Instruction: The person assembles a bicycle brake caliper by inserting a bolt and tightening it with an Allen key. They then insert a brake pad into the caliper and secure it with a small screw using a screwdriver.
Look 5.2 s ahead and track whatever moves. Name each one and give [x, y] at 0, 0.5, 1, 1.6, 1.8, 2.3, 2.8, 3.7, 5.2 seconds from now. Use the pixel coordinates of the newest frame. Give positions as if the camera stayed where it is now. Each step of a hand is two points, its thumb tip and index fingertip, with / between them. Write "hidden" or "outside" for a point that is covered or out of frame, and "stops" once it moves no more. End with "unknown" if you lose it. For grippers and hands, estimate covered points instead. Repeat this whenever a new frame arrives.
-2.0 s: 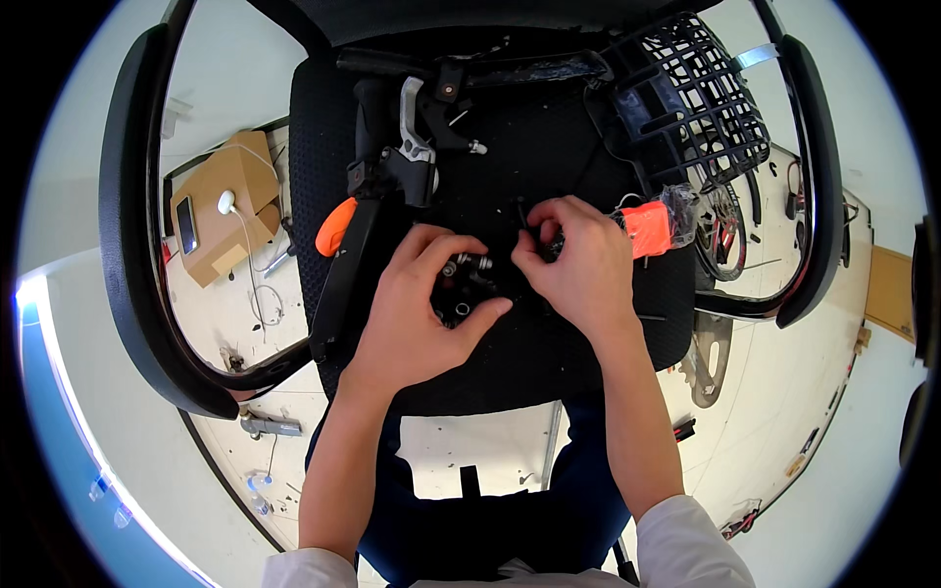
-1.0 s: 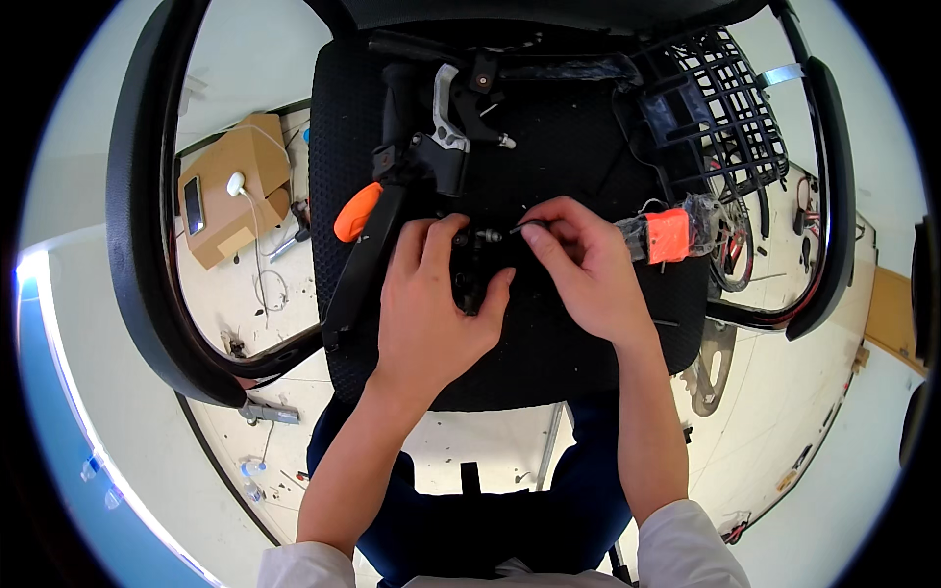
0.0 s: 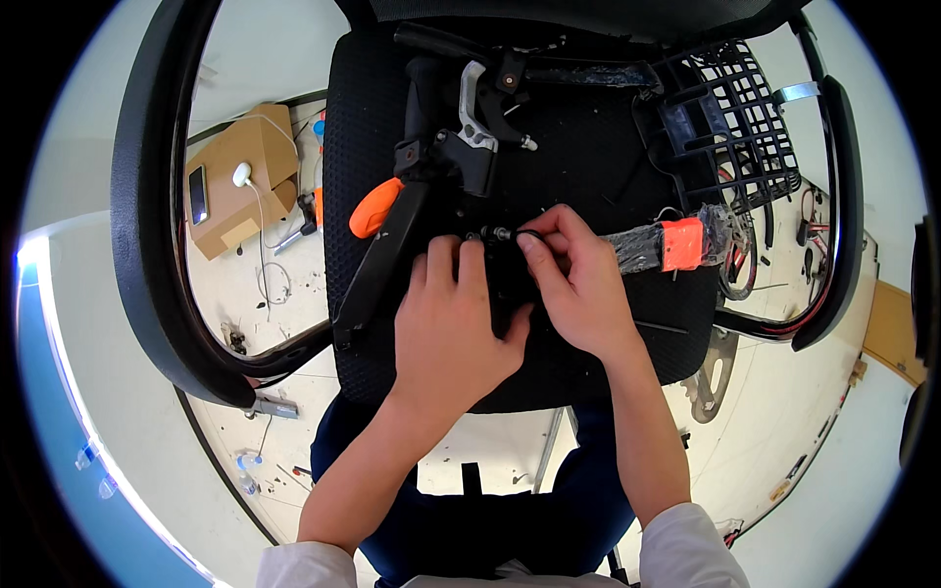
black brake caliper with silver bolts: [497, 268] [499, 267] [500, 283] [485, 314] [486, 336] [526, 372] [523, 359] [507, 315] [532, 276]
black L-shaped Allen key: [543, 240] [553, 243] [554, 255] [558, 304] [581, 325] [602, 355] [610, 342] [571, 296] [582, 259]
left hand: [501, 299]/[482, 252] [495, 294]/[486, 248] [502, 309]/[493, 270] [471, 340]/[484, 306] [469, 363]/[490, 333] [501, 380]/[551, 371] [523, 392]/[545, 364] [520, 327]/[499, 301] [542, 280]/[532, 250]
right hand: [527, 242]/[533, 241] [533, 240]/[541, 237] [545, 256]/[546, 242] [548, 307]/[545, 286] [547, 337]/[543, 318] [582, 377]/[574, 360] [590, 365]/[578, 349] [552, 295]/[553, 287] [595, 255]/[565, 279]

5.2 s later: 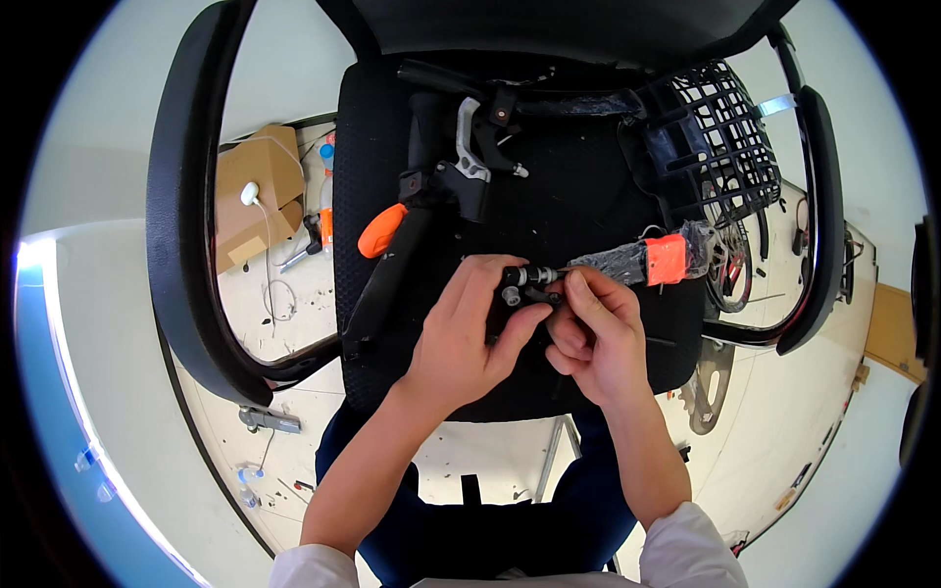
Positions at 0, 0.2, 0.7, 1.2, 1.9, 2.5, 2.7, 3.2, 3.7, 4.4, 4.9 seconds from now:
black brake caliper with silver bolts: [522, 293] [529, 294] [486, 284] [512, 305] [474, 284] [496, 271] [506, 280] [507, 567] outside outside hidden
black L-shaped Allen key: [568, 276] [566, 281] [516, 324] [614, 303] [536, 296] [578, 319] [581, 331] [606, 457] outside hidden outside
left hand: [530, 296]/[521, 269] [529, 300]/[526, 274] [475, 246]/[493, 259] [531, 299]/[525, 306] [462, 252]/[482, 256] [516, 265]/[502, 257] [529, 282]/[516, 279] [519, 579]/[545, 542] unknown
right hand: [579, 273]/[553, 294] [579, 274]/[548, 287] [535, 379]/[523, 339] [626, 293]/[629, 283] [521, 329]/[530, 338] [593, 368]/[597, 367] [614, 364]/[621, 365] [632, 466]/[597, 470] outside unknown

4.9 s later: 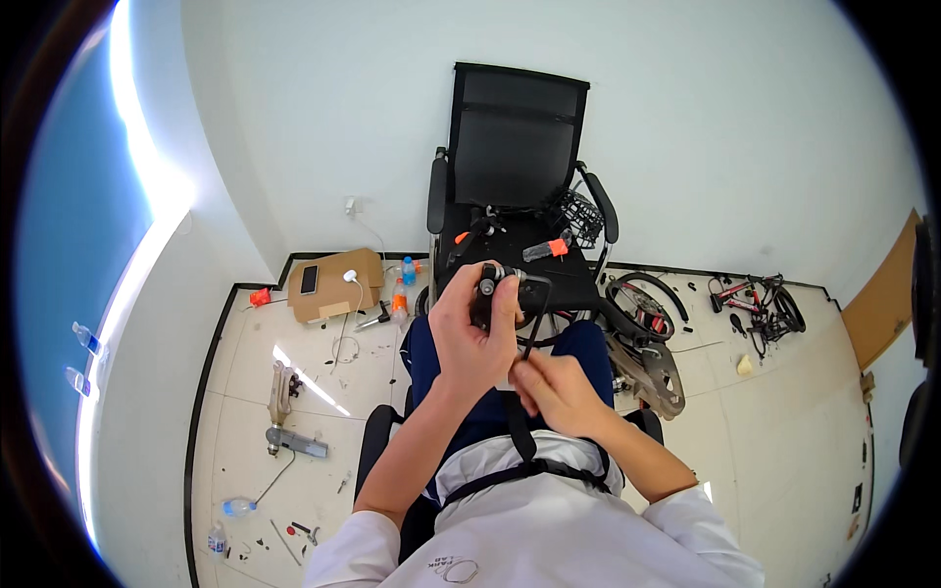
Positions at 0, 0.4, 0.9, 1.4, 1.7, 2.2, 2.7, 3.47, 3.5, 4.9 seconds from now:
black brake caliper with silver bolts: [494, 295] [508, 296] [485, 303] [495, 301] [484, 304] [473, 303] [505, 333] [459, 297] [457, 297] [483, 325]
black L-shaped Allen key: [540, 316] [585, 285] [517, 301] [532, 282] [522, 297] [519, 324] [563, 290] [498, 312] [496, 312] [555, 284]
left hand: [510, 280]/[504, 277] [521, 294]/[514, 283] [482, 288]/[489, 287] [530, 307]/[516, 295] [521, 304]/[501, 310] [481, 295]/[469, 302] [528, 334]/[509, 340] [488, 297]/[478, 302] [484, 295]/[476, 300] [509, 334]/[499, 330]
right hand: [524, 366]/[520, 381] [632, 272]/[634, 301] [519, 287]/[517, 315] [548, 289]/[547, 303] [535, 302]/[533, 319] [528, 356]/[539, 385] [573, 204]/[571, 239] [503, 323]/[497, 344] [497, 330]/[492, 351] [564, 238]/[565, 255]

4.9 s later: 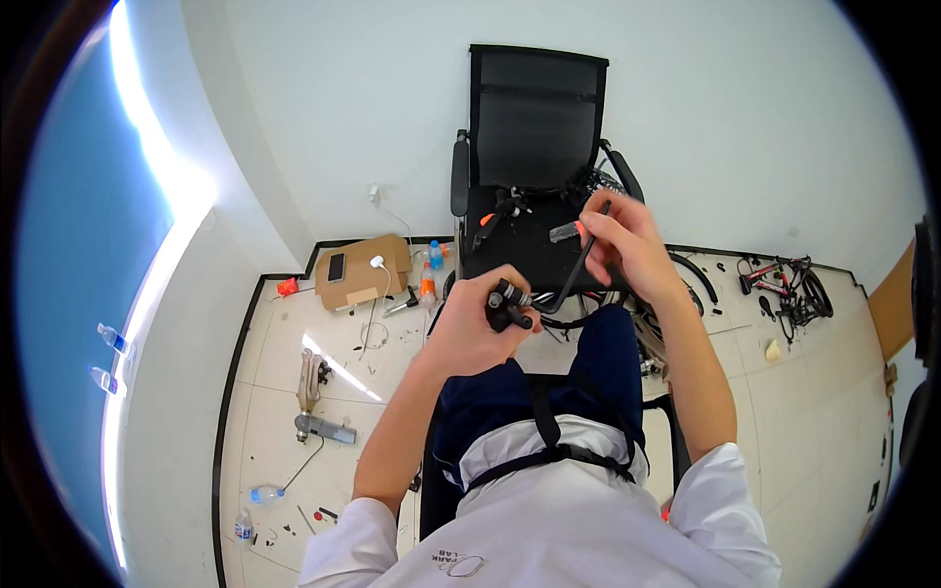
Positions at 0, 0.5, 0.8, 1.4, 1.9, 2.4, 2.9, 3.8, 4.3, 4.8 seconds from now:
black brake caliper with silver bolts: [506, 307] [498, 315] [483, 295] [468, 278] [483, 277] [510, 301] [494, 293] [503, 323] [506, 295] [486, 279]
black L-shaped Allen key: [579, 265] [568, 274] [530, 278] [506, 304] [528, 310] [540, 313] [542, 237] [496, 296] [518, 277] [523, 281]
left hand: [533, 317]/[522, 313] [533, 312]/[526, 320] [508, 280]/[507, 293] [482, 263]/[472, 268] [506, 274]/[497, 284] [531, 316]/[532, 319] [521, 287]/[510, 294] [541, 326]/[527, 321] [525, 307]/[520, 306] [500, 283]/[493, 290]
right hand: [586, 216]/[589, 235] [579, 258]/[597, 232] [540, 283]/[548, 278] [512, 304]/[504, 354] [544, 377]/[558, 339] [546, 318]/[528, 303] [539, 170]/[534, 169] [505, 301]/[532, 265] [520, 287]/[553, 253] [512, 291]/[556, 271]

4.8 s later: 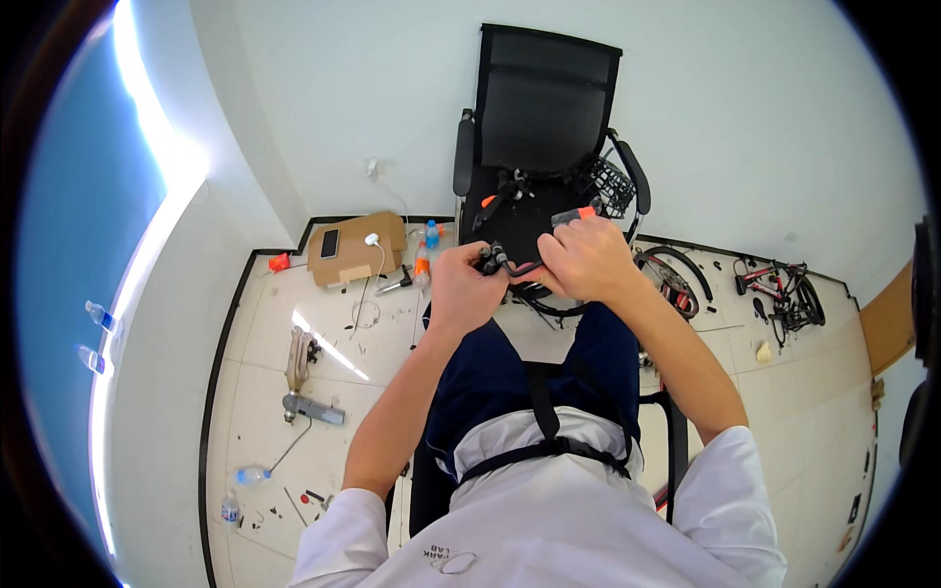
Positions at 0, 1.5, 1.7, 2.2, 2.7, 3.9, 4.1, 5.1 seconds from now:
black brake caliper with silver bolts: [491, 262] [526, 344] [499, 326] [483, 298] [488, 303] [504, 307] [506, 308] [514, 315]
black L-shaped Allen key: [532, 266] [584, 314] [652, 291] [532, 336] [525, 339] [553, 360] [549, 353] [563, 338]
left hand: [506, 266]/[498, 273] [549, 282]/[562, 304] [527, 272]/[533, 296] [453, 225]/[477, 245] [458, 251]/[480, 258] [470, 245]/[492, 256] [473, 250]/[493, 257] [491, 246]/[511, 264]
right hand: [519, 276]/[567, 257] [567, 316]/[601, 318] [590, 316]/[628, 325] [537, 327]/[538, 351] [524, 332]/[526, 350] [544, 333]/[547, 361] [542, 337]/[542, 361] [552, 353]/[570, 334]

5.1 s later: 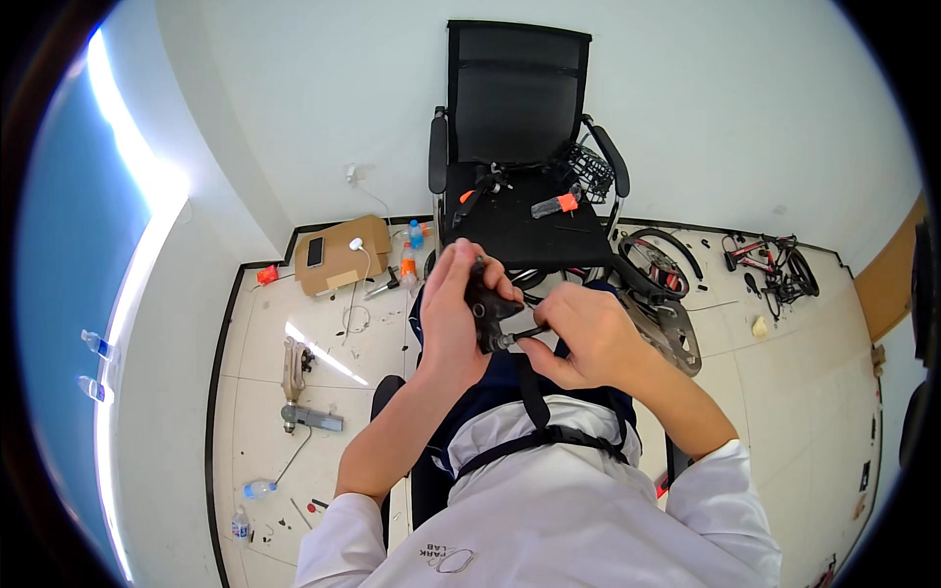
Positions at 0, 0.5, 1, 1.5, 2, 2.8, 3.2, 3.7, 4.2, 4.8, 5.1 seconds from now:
black brake caliper with silver bolts: [490, 309] [487, 310] [503, 316] [466, 283] [472, 292] [467, 284] [470, 288] [500, 311] [430, 267] [399, 264] [468, 280]
black L-shaped Allen key: [541, 328] [554, 303] [537, 301] [515, 299] [526, 303] [507, 322] [514, 317] [551, 298] [475, 308] [480, 297] hidden
left hand: [461, 242]/[483, 258] [450, 255]/[475, 261] [484, 250]/[497, 264] [427, 228]/[445, 242] [445, 228]/[465, 244] [431, 233]/[450, 249] [441, 235]/[457, 251] [474, 245]/[496, 256] [391, 224]/[410, 236] [350, 224]/[372, 230] [428, 228]/[444, 242]
right hand: [531, 344]/[547, 324] [591, 263]/[559, 282] [466, 235]/[485, 250] [541, 368]/[530, 356] [553, 294]/[531, 297] [465, 418]/[458, 406] [497, 411]/[486, 402] [491, 212]/[496, 221] [471, 368]/[463, 347] [512, 332]/[530, 346] [456, 355]/[487, 354]

